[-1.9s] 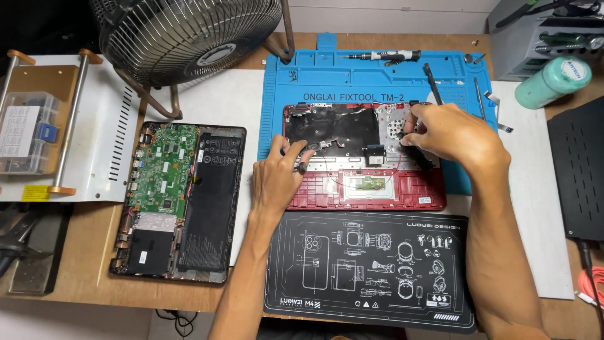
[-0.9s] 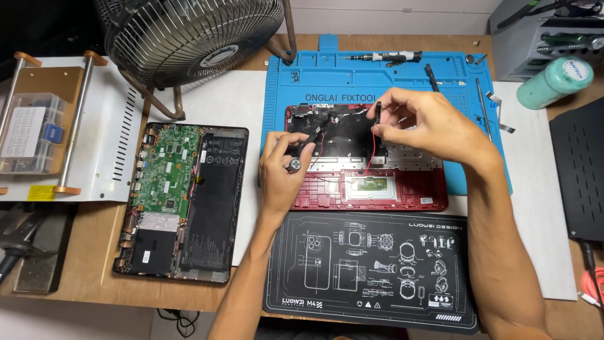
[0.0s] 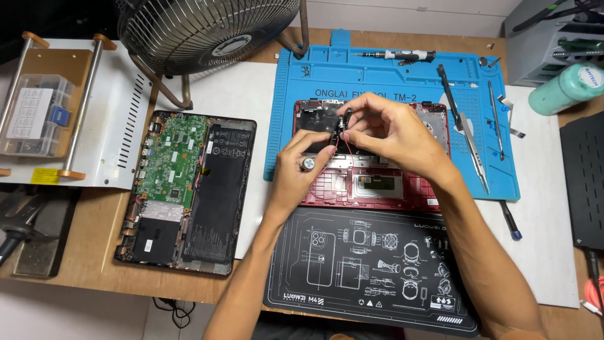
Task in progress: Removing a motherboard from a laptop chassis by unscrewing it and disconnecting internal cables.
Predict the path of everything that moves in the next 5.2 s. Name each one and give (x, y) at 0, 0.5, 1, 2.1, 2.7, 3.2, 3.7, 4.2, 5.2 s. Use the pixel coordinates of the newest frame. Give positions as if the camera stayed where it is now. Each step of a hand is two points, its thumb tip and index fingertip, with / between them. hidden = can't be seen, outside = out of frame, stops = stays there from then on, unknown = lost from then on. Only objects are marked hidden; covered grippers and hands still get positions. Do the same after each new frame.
black speaker assembly with red wires: (341, 129) (332, 131) (332, 134) (329, 138) (328, 139) (330, 140) (331, 139) stops
left hand: (333, 149)/(334, 138) (334, 150)/(334, 139) (325, 145)/(324, 131) stops
right hand: (344, 139)/(339, 117) (335, 145)/(332, 123) (340, 135)/(333, 119) (332, 141)/(328, 129) (338, 136)/(331, 130) (338, 135)/(333, 131) (341, 130)/(339, 125) (341, 138)/(335, 129) (344, 136)/(331, 126)

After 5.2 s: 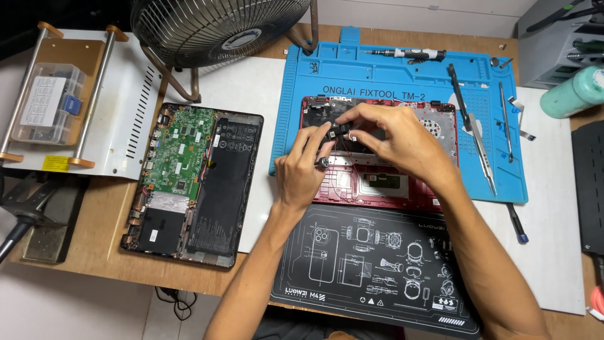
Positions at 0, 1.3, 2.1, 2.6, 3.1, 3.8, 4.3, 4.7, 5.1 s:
black speaker assembly with red wires: (340, 131) (202, 210) (167, 224) (169, 222) (179, 228) (165, 226) stops
dark precision screwdriver with silver cap: (323, 162) (180, 206) (142, 221) (154, 233) (161, 220) (372, 102) (434, 93) (444, 86) (453, 84)
left hand: (331, 141)/(330, 127) (186, 227)/(202, 206) (154, 240)/(163, 218) (154, 241)/(148, 217) (174, 215)/(157, 223) (367, 120)/(358, 119) (431, 107)/(449, 85) (436, 111)/(436, 104) (434, 106)/(429, 92)
right hand: (351, 133)/(339, 122) (225, 212)/(224, 208) (197, 221)/(186, 220) (197, 220)/(185, 210) (263, 187)/(252, 172) (436, 102)/(426, 88) (448, 90)/(448, 83) (442, 87)/(445, 82) (440, 95)/(446, 85)

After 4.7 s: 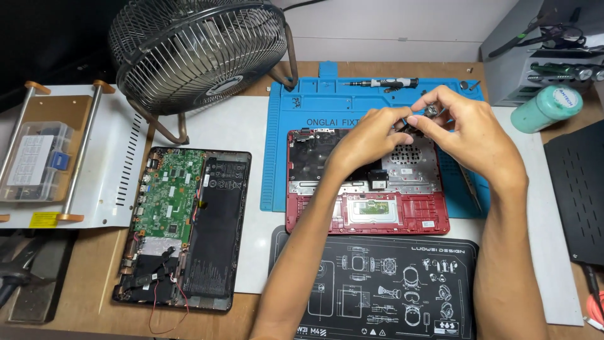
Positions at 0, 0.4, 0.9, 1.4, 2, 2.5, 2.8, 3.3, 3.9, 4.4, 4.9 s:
dark precision screwdriver with silver cap: (416, 117) (424, 115) (433, 114) (447, 111) (449, 117) stops
left hand: (412, 139)/(412, 132) (410, 135)/(403, 123) (403, 129)/(415, 116) (395, 150)/(391, 122) (377, 154)/(372, 137) (359, 139)/(371, 132) (382, 132)/(371, 129) (368, 135)/(375, 128) (371, 138)/(382, 121) (363, 133)/(375, 122) (371, 132)/(383, 130)
right hand: (413, 119)/(417, 115) (413, 127)/(418, 117) (415, 123)/(422, 107) (430, 120)/(441, 105) (435, 121)/(446, 109) (427, 118)/(443, 106) (432, 121)/(438, 107) (431, 118)/(443, 108) (431, 116)/(449, 108) (435, 119)/(445, 110) (435, 119)/(446, 111)

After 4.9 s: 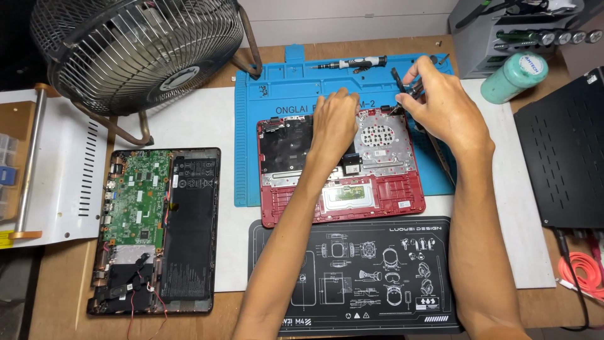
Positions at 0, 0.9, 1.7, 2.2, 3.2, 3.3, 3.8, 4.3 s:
thin black antenna cable: hidden (375, 111) (374, 111) (377, 106) (358, 101) stops
left hand: (342, 115)/(353, 113) (342, 113)/(359, 104) (341, 108)/(363, 88) (356, 100)/(373, 89) (344, 87)/(336, 92) (348, 91)/(339, 96) (355, 127)/(351, 115) (351, 133)/(354, 113)

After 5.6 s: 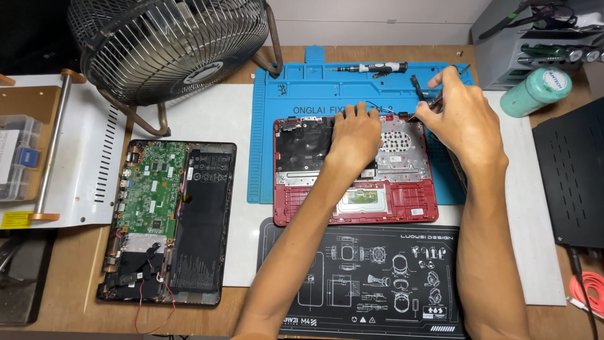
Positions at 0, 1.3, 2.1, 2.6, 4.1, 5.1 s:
dark precision screwdriver with silver cap: (431, 104) (430, 104) (429, 104) (432, 103) (432, 106) (419, 95)
left hand: (380, 142)/(371, 118) (379, 139)/(370, 113) (380, 139)/(370, 113) (379, 138)/(370, 113) (378, 135)/(370, 111) (374, 107)/(376, 111)
right hand: (421, 105)/(435, 91) (420, 103)/(431, 93) (421, 100)/(430, 94) (425, 103)/(431, 91) (426, 106)/(429, 95) (410, 95)/(412, 84)

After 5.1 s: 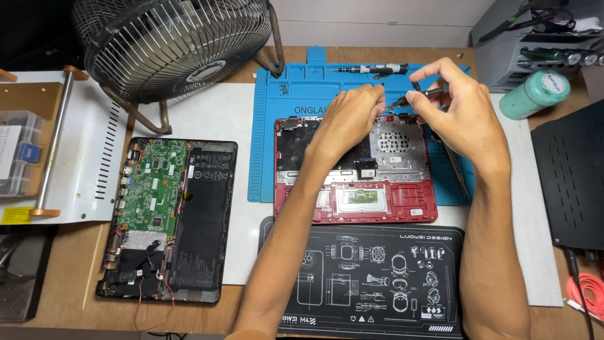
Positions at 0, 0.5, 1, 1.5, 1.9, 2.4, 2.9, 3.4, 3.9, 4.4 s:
dark precision screwdriver with silver cap: (420, 95) (431, 81) (425, 83) (419, 86) (330, 103) (319, 85) (338, 74) (337, 75) (327, 83) (319, 89)
left hand: (375, 107)/(377, 111) (303, 85)/(309, 87) (279, 91)/(287, 90) (275, 92)/(285, 81) (280, 93)/(287, 84) (295, 135)/(291, 122) (288, 114)/(297, 116) (287, 115)/(299, 111) (291, 112)/(296, 110) (285, 107)/(291, 105)
right hand: (411, 96)/(413, 85) (427, 77)/(432, 67) (418, 80)/(423, 71) (407, 87)/(412, 75) (316, 107)/(323, 104) (310, 94)/(312, 90) (331, 77)/(331, 75) (332, 79)/(331, 77) (320, 88)/(322, 85) (312, 94)/(315, 91)

